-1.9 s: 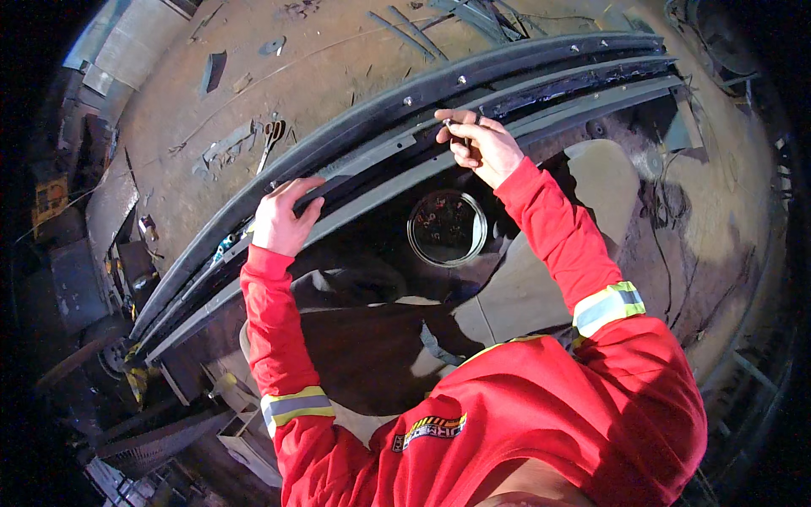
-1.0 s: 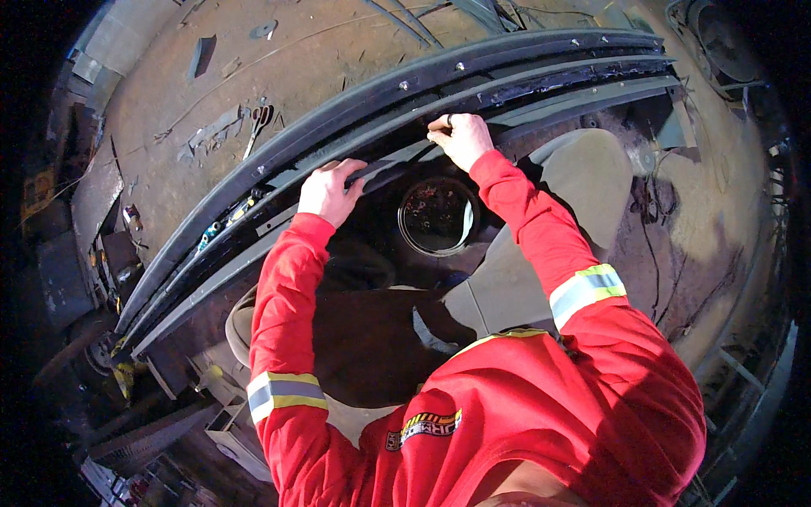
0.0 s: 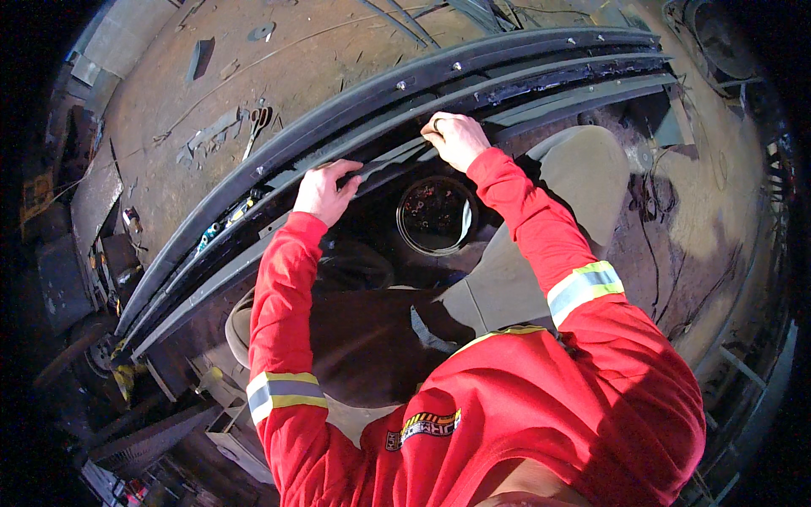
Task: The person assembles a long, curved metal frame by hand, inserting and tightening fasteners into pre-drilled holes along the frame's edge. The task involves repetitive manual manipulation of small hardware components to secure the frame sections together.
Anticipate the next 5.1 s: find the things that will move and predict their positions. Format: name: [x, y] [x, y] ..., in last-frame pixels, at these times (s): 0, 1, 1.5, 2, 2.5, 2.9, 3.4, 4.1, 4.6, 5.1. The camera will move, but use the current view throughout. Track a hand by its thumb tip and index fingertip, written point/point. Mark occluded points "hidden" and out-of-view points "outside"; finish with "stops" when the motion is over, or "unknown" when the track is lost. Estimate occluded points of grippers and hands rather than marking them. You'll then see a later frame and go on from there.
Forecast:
flat metal strip with holes: [384, 160] [378, 168] [378, 168] [352, 187] [306, 226] [294, 227] [274, 231] [270, 228] [253, 230] [265, 215]
left hand: [359, 179]/[359, 165] [356, 183]/[359, 170] [357, 184]/[358, 172] [360, 190]/[358, 171] [359, 197]/[339, 169] [321, 194]/[318, 186] [259, 224]/[249, 223] [275, 224]/[267, 221] [271, 238]/[266, 238] [288, 223]/[283, 220]
right hand: [428, 135]/[426, 134] [442, 153]/[431, 142] [439, 152]/[431, 140] [427, 146]/[417, 139] [349, 180]/[345, 171] [340, 188]/[338, 181] [339, 190]/[338, 189] [342, 191]/[339, 189] stops

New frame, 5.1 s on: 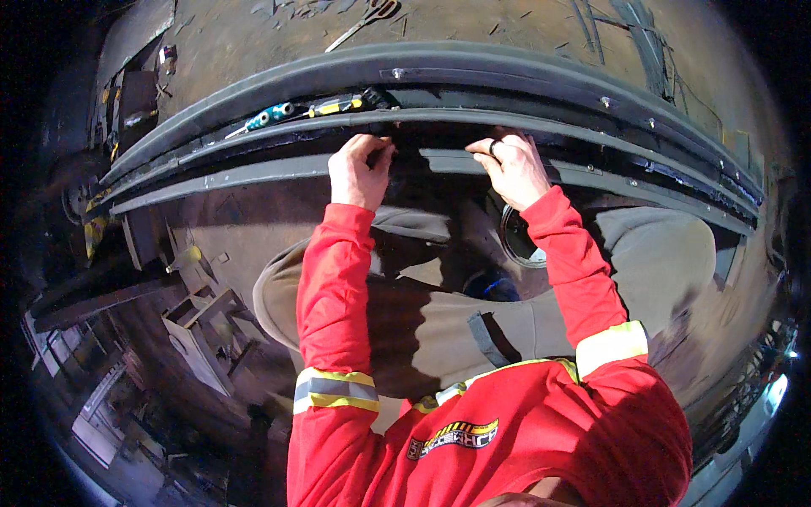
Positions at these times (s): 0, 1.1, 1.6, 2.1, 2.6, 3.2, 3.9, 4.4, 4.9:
flat metal strip with holes: [433, 160] [517, 208] [493, 207] [487, 212] [498, 203] [578, 266] stops
long curved metal frame: [456, 114] [456, 114] [456, 114] [456, 114] [456, 114] [456, 114] [483, 106] [483, 116] [510, 103]
left hand: [389, 149]/[385, 142] [393, 177]/[394, 142] [389, 176]/[387, 144] [387, 177]/[386, 141] [388, 162]/[388, 156] [382, 162]/[388, 140] [365, 157]/[382, 88] [354, 136]/[386, 55] [352, 113]/[382, 51]
right hand: [478, 157]/[473, 150] [432, 175]/[421, 140] [406, 161]/[395, 135] [408, 154]/[392, 136] [403, 162]/[405, 155] [510, 159]/[509, 131] [591, 161]/[585, 106] [597, 155]/[578, 74] [609, 130]/[602, 83]

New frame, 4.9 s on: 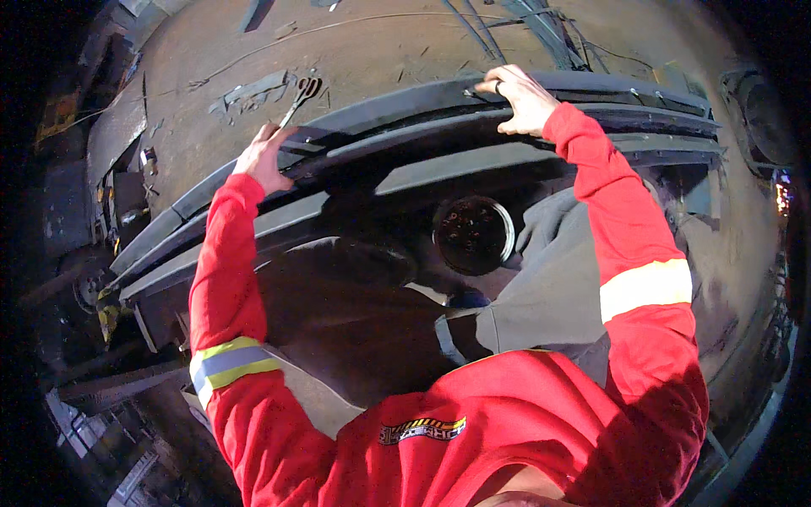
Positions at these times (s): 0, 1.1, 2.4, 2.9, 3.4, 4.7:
dark flat metal strip with holes: hidden [345, 327] [219, 249] [356, 118] [410, 147] [413, 143]
left hand: [289, 182]/[298, 128] [246, 308]/[246, 306] [240, 299]/[240, 297] [279, 192]/[278, 183] [351, 177]/[351, 165] [372, 160]/[366, 154]
right hand: [502, 119]/[477, 82] [512, 112]/[495, 93] [378, 185]/[380, 177] [401, 119]/[393, 118] [426, 135]/[432, 141] [433, 130]/[442, 134]

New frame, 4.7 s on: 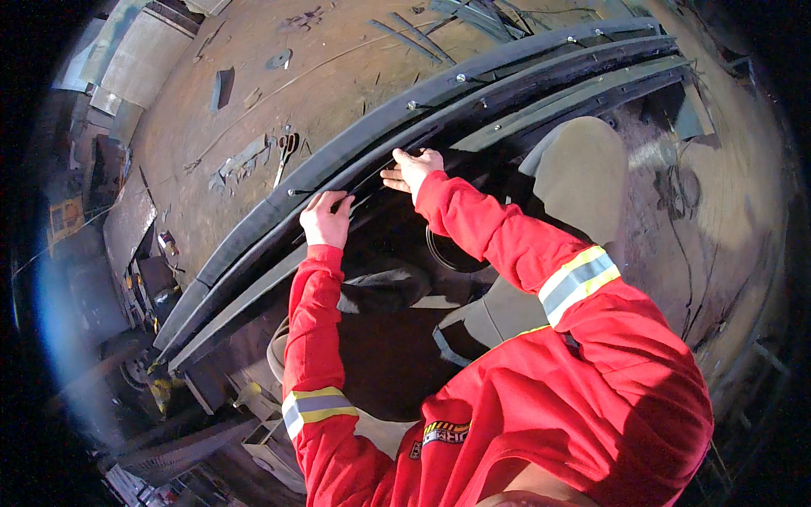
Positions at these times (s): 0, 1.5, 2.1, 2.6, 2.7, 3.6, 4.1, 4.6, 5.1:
dark flat metal strip with holes: [378, 171] [345, 195] [346, 194] [345, 193] [345, 192] [343, 187] [340, 191] hidden hidden
left hand: [349, 197]/[342, 194] [304, 229]/[298, 230] [298, 226]/[294, 228] [299, 228]/[292, 229] [298, 228]/[288, 226] [297, 225]/[292, 209] stops
right hand: [394, 153]/[405, 153] [401, 150]/[412, 147] [402, 149]/[405, 151] [399, 150]/[405, 151] [400, 149]/[403, 151] [396, 151]/[409, 145] [378, 171]/[389, 166] [433, 137]/[418, 114] [442, 118]/[429, 114]

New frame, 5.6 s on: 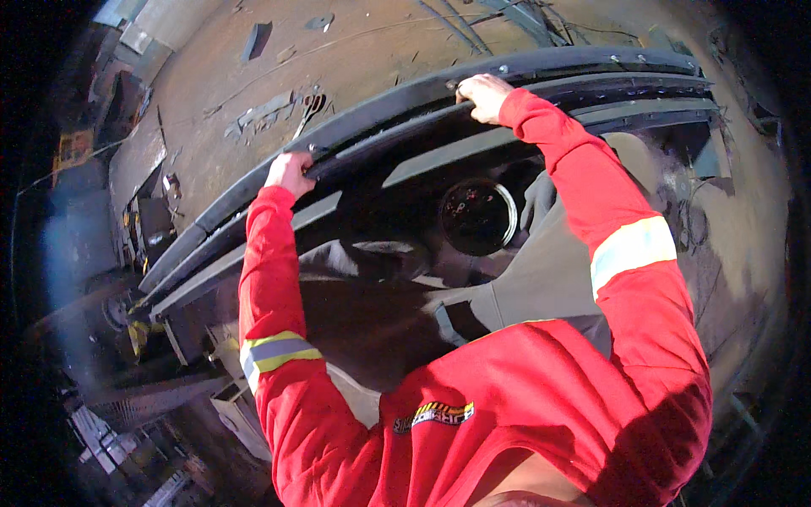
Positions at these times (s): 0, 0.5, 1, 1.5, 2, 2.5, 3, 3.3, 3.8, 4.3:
left hand: [308, 180]/[305, 167] [298, 168]/[294, 150] [261, 132]/[248, 157] [257, 122]/[250, 142] [260, 122]/[252, 142] [262, 120]/[253, 142] [265, 120]/[255, 140] [277, 125]/[268, 137] [426, 200]/[435, 209] [410, 216]/[415, 226]
right hand: [478, 106]/[459, 98] [481, 228]/[474, 221] [475, 217]/[475, 211] [481, 227]/[483, 220] [470, 223]/[475, 215] [464, 225]/[471, 216] [459, 224]/[467, 213] [457, 224]/[467, 213] [454, 236]/[456, 226] [474, 247]/[477, 244]

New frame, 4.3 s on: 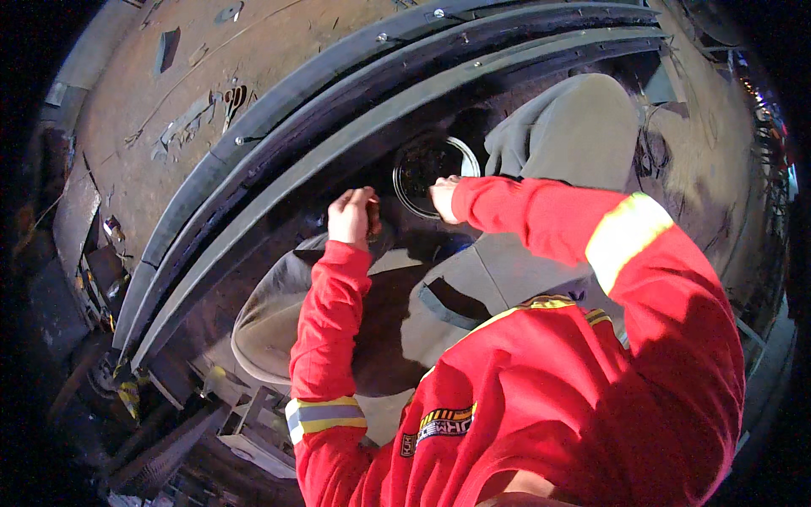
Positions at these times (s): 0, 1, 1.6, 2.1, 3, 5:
left hand: [365, 189]/[373, 199] [324, 158]/[329, 165] [324, 163]/[332, 165] [337, 166]/[336, 157] [350, 117]/[351, 106] [399, 80]/[391, 76]
right hand: [440, 208]/[442, 204] [391, 175]/[398, 175] [394, 177]/[401, 175] [411, 182]/[419, 178] [423, 137]/[415, 135] [427, 97]/[421, 94]

